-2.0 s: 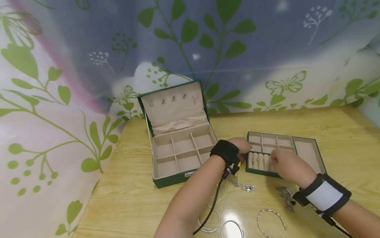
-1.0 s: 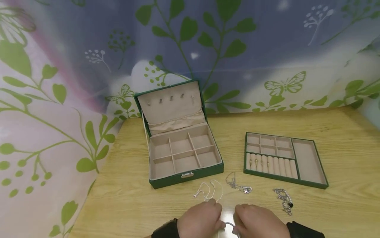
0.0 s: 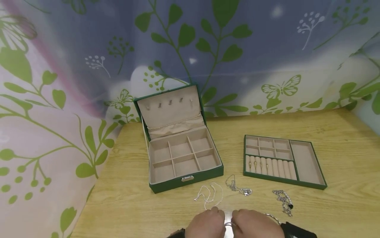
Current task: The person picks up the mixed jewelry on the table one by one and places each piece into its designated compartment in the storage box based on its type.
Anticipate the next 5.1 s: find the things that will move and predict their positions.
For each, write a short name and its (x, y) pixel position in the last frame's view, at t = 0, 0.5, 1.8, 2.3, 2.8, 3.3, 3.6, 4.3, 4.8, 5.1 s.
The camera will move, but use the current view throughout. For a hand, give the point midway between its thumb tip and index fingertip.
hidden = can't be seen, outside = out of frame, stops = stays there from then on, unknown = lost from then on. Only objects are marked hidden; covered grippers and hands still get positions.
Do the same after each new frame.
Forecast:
plain silver bangle: (229, 231) (231, 207) (216, 156) (190, 132) (168, 136) (158, 153) (159, 154) (160, 154) stops
left hand: (218, 221) (222, 195) (201, 153) (151, 152) (154, 162) (153, 164) (152, 164) (152, 165) (153, 160) (160, 150)
right hand: (232, 226) (235, 195) (223, 151) (197, 128) (174, 130) (164, 142) (164, 146) (168, 145) (167, 138) (175, 133)

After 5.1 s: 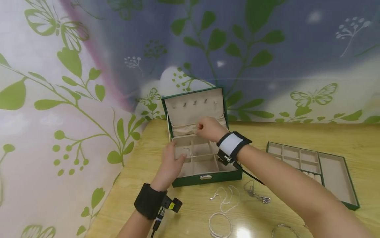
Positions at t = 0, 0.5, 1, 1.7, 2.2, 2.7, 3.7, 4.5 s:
silver bangle with thick band section: (220, 225) (220, 225) (220, 225) (221, 225) (223, 226) (225, 207) (226, 161) (226, 147)
left hand: (182, 147) (202, 174) (206, 198) (212, 213) (215, 213) (217, 196) (214, 159) (198, 148)
right hand: (198, 132) (233, 160) (238, 198) (231, 221) (235, 216) (235, 199) (237, 160) (235, 145)

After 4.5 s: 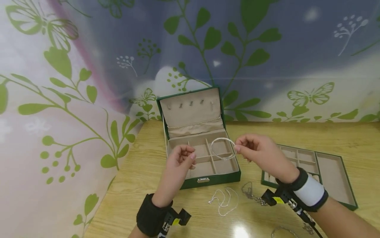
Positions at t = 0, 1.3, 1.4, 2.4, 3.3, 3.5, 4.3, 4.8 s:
silver bangle with thick band section: (223, 149) (202, 142) (199, 146) (200, 154) stops
left hand: (194, 151) (170, 160) (170, 161) (170, 161) (170, 161) (170, 161) (178, 158) (234, 192)
right hand: (233, 147) (210, 131) (206, 135) (205, 143) (202, 146) (202, 143) (242, 167) (278, 203)

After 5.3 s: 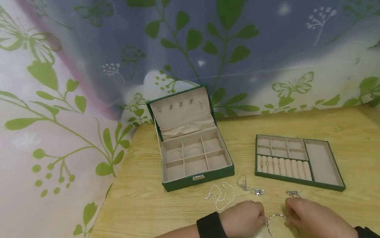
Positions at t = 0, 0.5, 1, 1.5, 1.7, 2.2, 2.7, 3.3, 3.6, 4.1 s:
twisted silver bangle: (279, 227) (277, 226) (274, 225) (267, 211) (259, 192) (240, 164) (227, 155) (218, 132) (212, 137) (210, 143)
left hand: (261, 215) (265, 222) (262, 219) (254, 199) (247, 181) (228, 160) (216, 153) (173, 149) (165, 153) (167, 156)
right hand: (283, 215) (280, 221) (277, 217) (266, 195) (260, 179) (248, 155) (233, 147) (223, 126) (216, 129) (212, 135)

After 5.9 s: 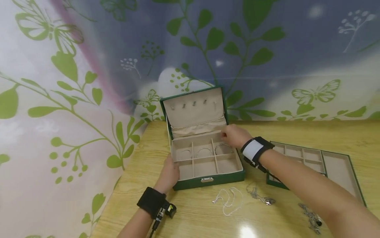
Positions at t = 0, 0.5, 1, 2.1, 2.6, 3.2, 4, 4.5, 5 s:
thin silver chain necklace: (228, 201) (228, 201) (228, 201) (228, 201) (229, 201) (230, 202) (225, 185) (221, 166) (218, 161)
left hand: (176, 155) (188, 149) (209, 155) (224, 208) (222, 209) (219, 198) (212, 177) (209, 159) (205, 155)
right hand: (221, 138) (232, 137) (255, 155) (239, 198) (238, 201) (242, 197) (238, 170) (233, 154) (229, 148)

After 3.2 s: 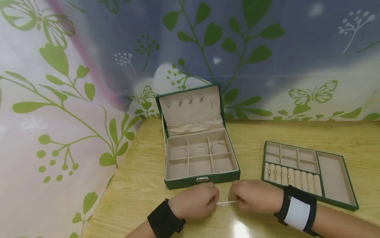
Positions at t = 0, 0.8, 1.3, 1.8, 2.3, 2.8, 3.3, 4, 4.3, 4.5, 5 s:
thin silver chain necklace: (225, 202) (220, 185) (217, 166) (214, 161) (209, 153) (202, 147) (192, 135) (172, 123) stops
left hand: (214, 198) (207, 177) (205, 158) (200, 154) (198, 151) (181, 152) (167, 154) (168, 160) stops
right hand: (237, 197) (234, 170) (229, 154) (226, 148) (217, 139) (206, 128) (194, 113) (172, 105) stops

